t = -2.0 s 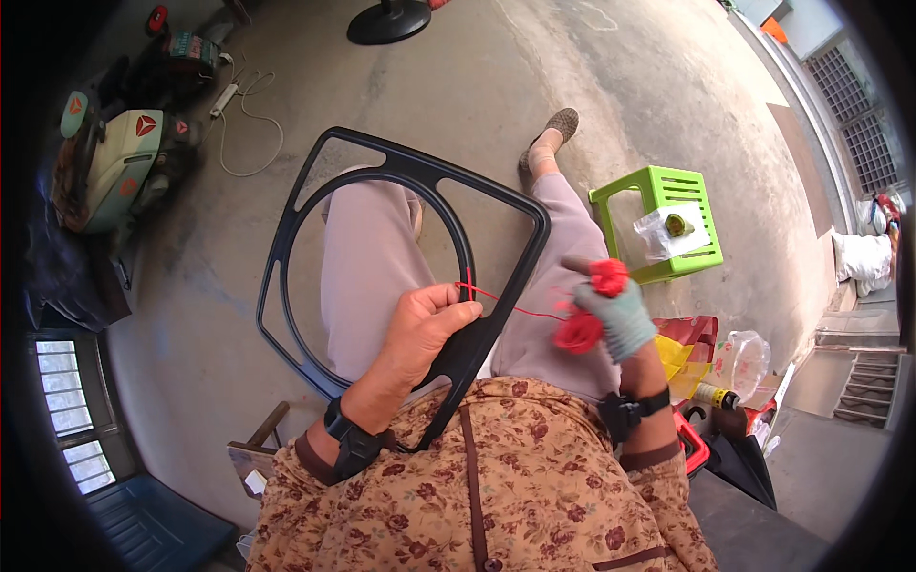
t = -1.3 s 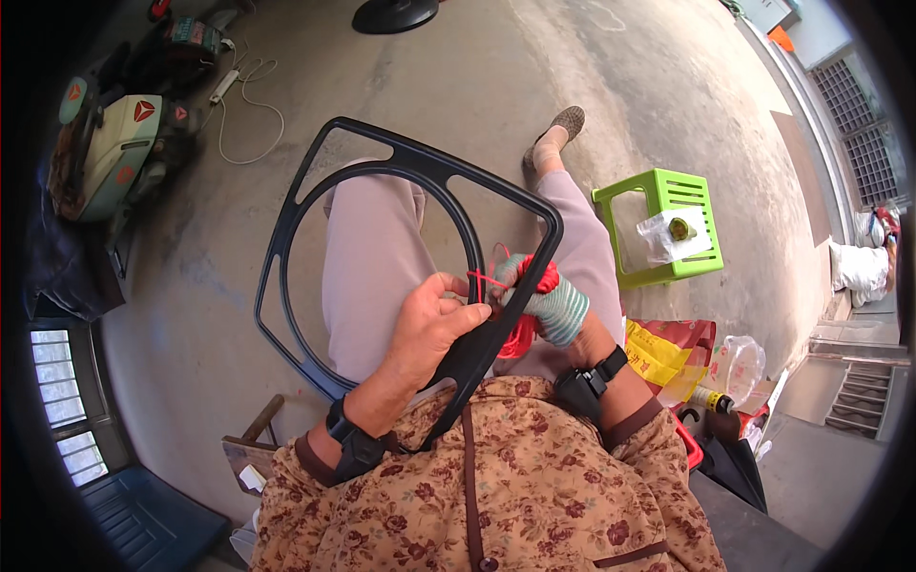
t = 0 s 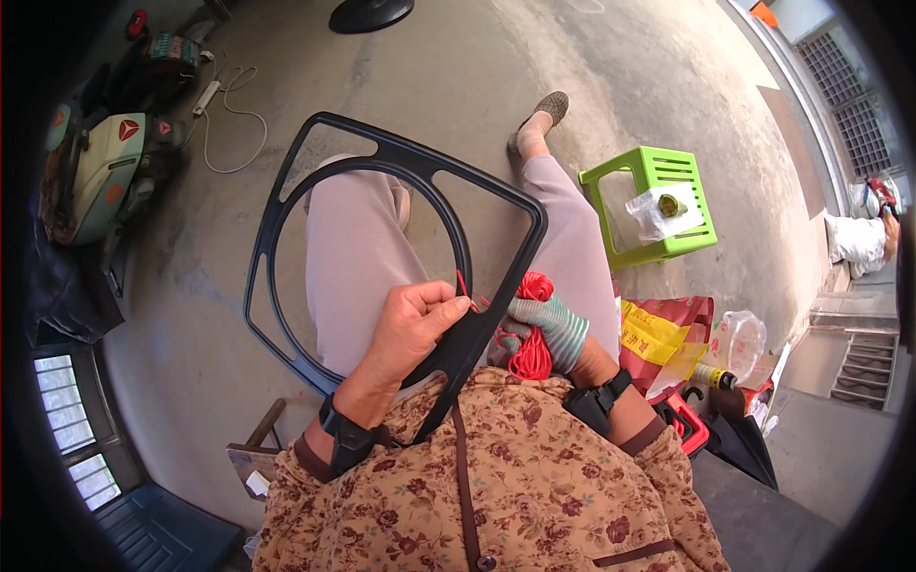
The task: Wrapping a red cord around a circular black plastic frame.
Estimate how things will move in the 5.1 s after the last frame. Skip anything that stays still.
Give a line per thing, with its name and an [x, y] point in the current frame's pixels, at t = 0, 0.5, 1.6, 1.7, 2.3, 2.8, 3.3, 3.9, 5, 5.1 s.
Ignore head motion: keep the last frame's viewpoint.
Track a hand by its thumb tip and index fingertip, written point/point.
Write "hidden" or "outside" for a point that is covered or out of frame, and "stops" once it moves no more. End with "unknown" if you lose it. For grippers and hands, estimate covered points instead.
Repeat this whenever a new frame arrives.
black plastic frame with inner ring: [405, 157] [401, 158] [387, 159] [382, 159] [434, 170] [428, 166] [402, 157] stops
bundle of red cord: [532, 332] [563, 301] [548, 325] [560, 323] [469, 287] [517, 287] [551, 231] [695, 320] [519, 321] [534, 326]
left hand: [464, 300]/[472, 311] [463, 298]/[469, 308] [455, 291]/[449, 303] [451, 293]/[449, 304] [486, 311]/[487, 293] [478, 316]/[478, 320] [466, 306]/[469, 312] [461, 299]/[454, 294] [464, 308]/[461, 291] [464, 306]/[461, 289]
right hand: [508, 298]/[510, 304] [572, 247]/[569, 268] [539, 275]/[528, 277] [551, 274]/[543, 275] [479, 206]/[433, 224] [510, 243]/[458, 238] [589, 219]/[568, 211] [721, 296]/[713, 298] [500, 315]/[501, 309] [515, 318]/[514, 316]

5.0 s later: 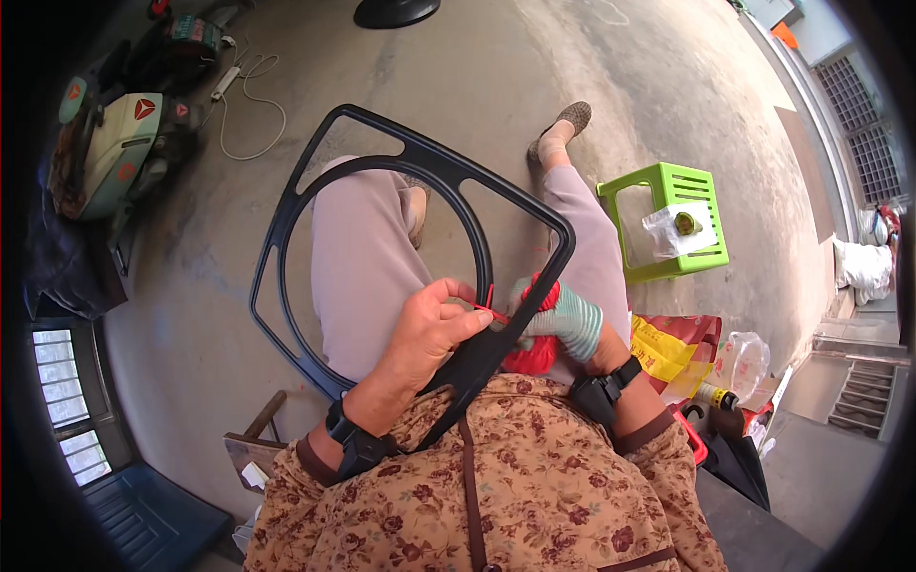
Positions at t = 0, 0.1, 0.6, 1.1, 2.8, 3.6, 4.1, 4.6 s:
black plastic frame with inner ring: [432, 162] [432, 162] [436, 164] [450, 170] [432, 164] [441, 166] [451, 171] [439, 167]
bundle of red cord: [537, 332] [551, 338] [555, 266] [506, 295] [528, 315] [539, 239] [522, 276] [500, 279]
left hand: [483, 316]/[480, 298] [483, 314]/[480, 297] [480, 308]/[483, 314] [485, 305]/[497, 295] [479, 308]/[480, 303] [477, 309]/[484, 314] [489, 316]/[501, 315] [482, 309]/[496, 309]
right hand: [518, 325]/[518, 319] [532, 329]/[531, 326] [542, 262]/[551, 247] [499, 207]/[454, 234] [506, 298]/[502, 283] [528, 243]/[535, 226] [513, 226]/[460, 231] [502, 234]/[468, 230]

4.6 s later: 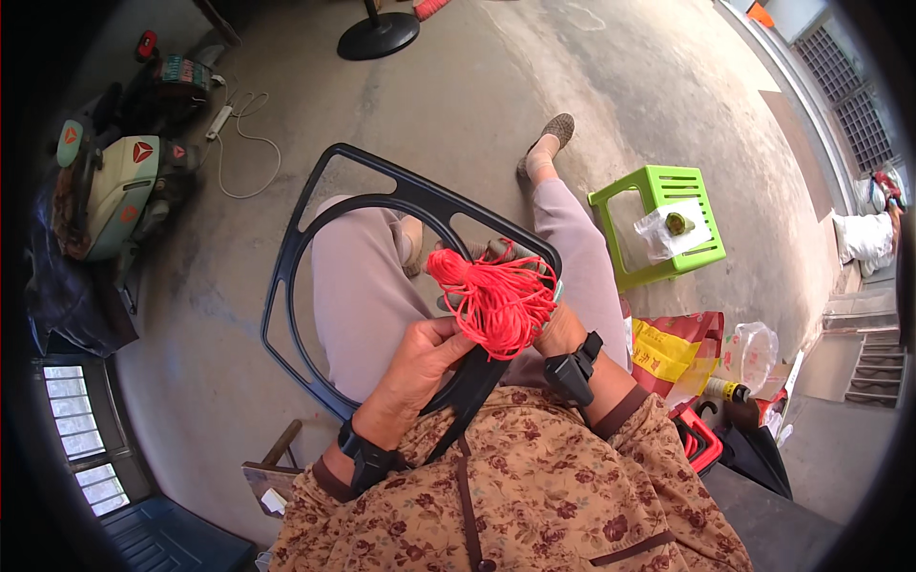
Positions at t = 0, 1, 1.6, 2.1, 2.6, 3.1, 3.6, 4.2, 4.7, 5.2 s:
black plastic frame with inner ring: [425, 199] [427, 199] [421, 199] [398, 197] [401, 198] [399, 197] [394, 194] [379, 198] stops
bundle of red cord: [494, 299] [461, 316] [458, 338] [457, 330] [439, 315] [495, 305] [496, 270] [596, 268] [625, 289] [687, 311]
left hand: [476, 329]/[490, 328] [476, 330]/[475, 297] [466, 333]/[462, 304] [462, 326]/[472, 305] [458, 318]/[469, 313] [462, 316]/[473, 319] [458, 323]/[472, 324] [444, 320]/[457, 326] [444, 318]/[456, 327] [449, 316]/[457, 315]
right hand: [491, 255]/[459, 254] [456, 242]/[422, 252] [457, 286]/[396, 270] [532, 246]/[540, 213] [456, 334]/[450, 301] [505, 283]/[519, 233] [529, 221]/[489, 238] [609, 253]/[600, 252] [611, 299]/[626, 274] [696, 283]/[689, 288]

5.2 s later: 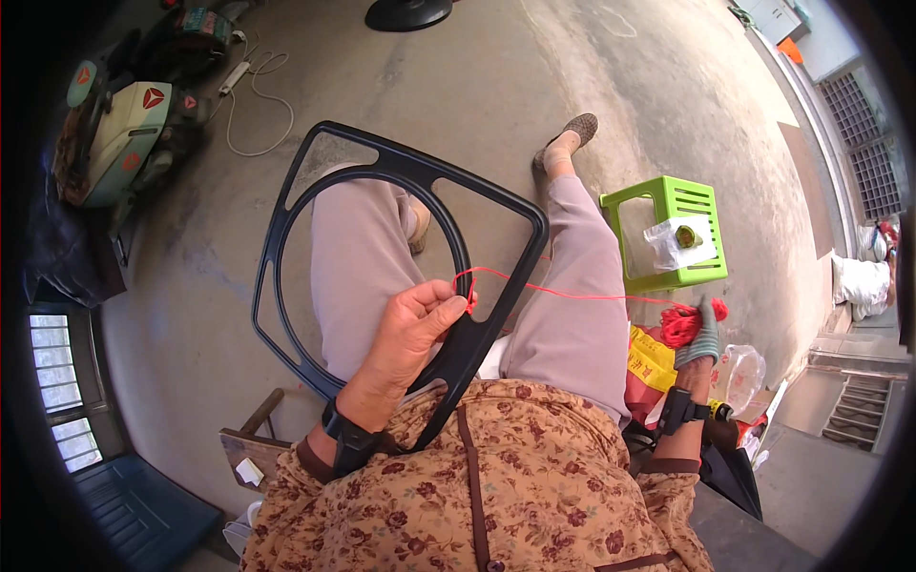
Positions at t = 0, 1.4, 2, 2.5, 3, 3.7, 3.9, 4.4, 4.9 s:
black plastic frame with inner ring: [406, 169] [419, 169] [447, 176] [432, 172] [416, 170] [422, 168] [427, 170] [453, 176] [440, 177]
bundle of red cord: [686, 323] [537, 284] [514, 287] [539, 247] [720, 333] [519, 319] [527, 318] [432, 259] [520, 297]
left hand: [460, 298]/[468, 297] [465, 305]/[477, 308] [482, 312]/[493, 303] [475, 310]/[484, 315] [471, 293]/[474, 292] [462, 296]/[465, 308] [467, 299]/[473, 309] [488, 314]/[502, 319] [481, 313]/[493, 310]
right hand: [699, 296]/[691, 300] [533, 268]/[539, 248] [520, 228]/[448, 239] [583, 218]/[563, 219] [749, 305]/[737, 305] [501, 303]/[488, 290] [508, 296]/[503, 295] [494, 214]/[481, 212] [520, 252]/[478, 242]

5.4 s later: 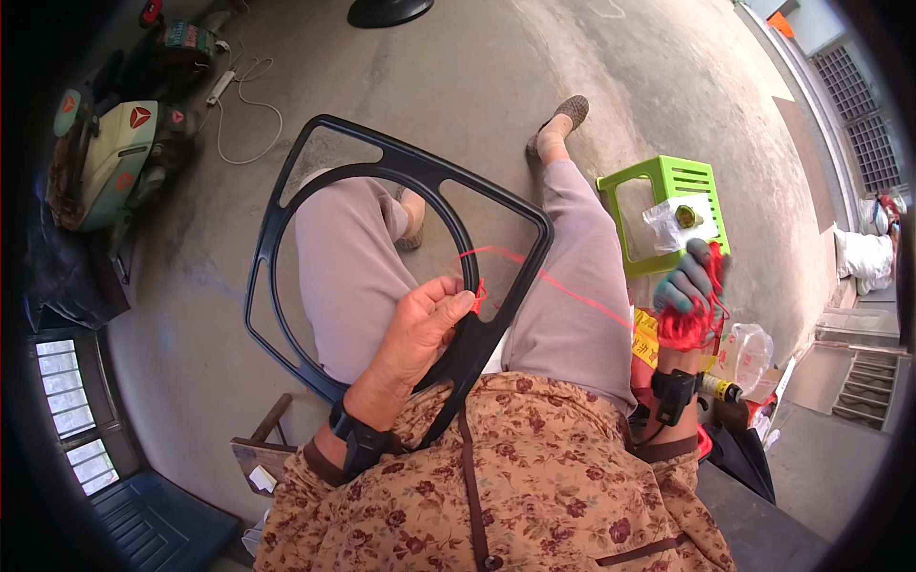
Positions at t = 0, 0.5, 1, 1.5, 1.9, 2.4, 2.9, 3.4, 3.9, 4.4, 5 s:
black plastic frame with inner ring: [412, 166] [409, 164] [438, 166] [445, 169] [422, 164] [411, 164] [406, 162] [427, 168] [426, 163] [408, 165] [412, 166]
bundle of red cord: [693, 309] [699, 330] [565, 216] [526, 302] [518, 252] [712, 315] [637, 289] [456, 288] [521, 276] [691, 313] [612, 267]
left hand: [467, 297]/[478, 295] [463, 291]/[469, 287] [482, 300]/[487, 305] [489, 310]/[497, 296] [475, 298]/[486, 304] [465, 291]/[474, 288] [458, 285]/[460, 298] [477, 299]/[487, 287] [473, 297]/[485, 297] [464, 292]/[475, 291] [465, 290]/[466, 298]
right hand: [723, 257]/[708, 258] [723, 300]/[709, 299] [564, 223]/[577, 196] [514, 250]/[453, 227] [567, 203]/[541, 200] [739, 274]/[725, 276] [650, 258]/[644, 253] [471, 205]/[439, 229] [515, 221]/[484, 227] [720, 261]/[701, 264] [610, 239]/[618, 226]

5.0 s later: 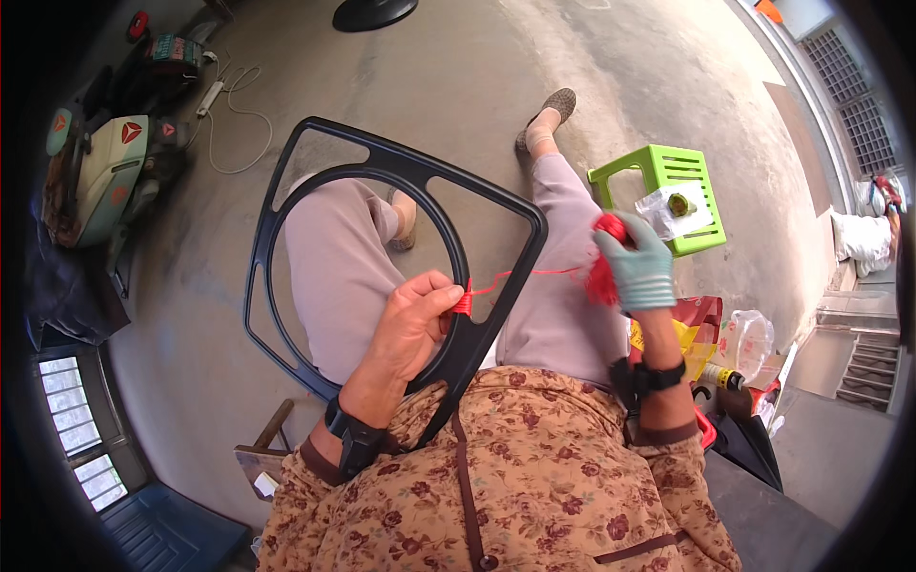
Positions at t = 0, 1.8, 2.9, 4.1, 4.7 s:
black plastic frame with inner ring: [399, 164] [400, 162] [427, 167] [396, 162] [405, 162]
bundle of red cord: [605, 259] [649, 302] [501, 275] [564, 297] [580, 307]
left hand: [456, 286]/[458, 293] [452, 283]/[456, 293] [472, 297]/[486, 296] [446, 272]/[455, 284] [454, 285]/[462, 292]
right hand: [602, 231]/[610, 217] [684, 253]/[660, 265] [495, 234]/[446, 228] [536, 297]/[537, 282] [560, 290]/[561, 284]

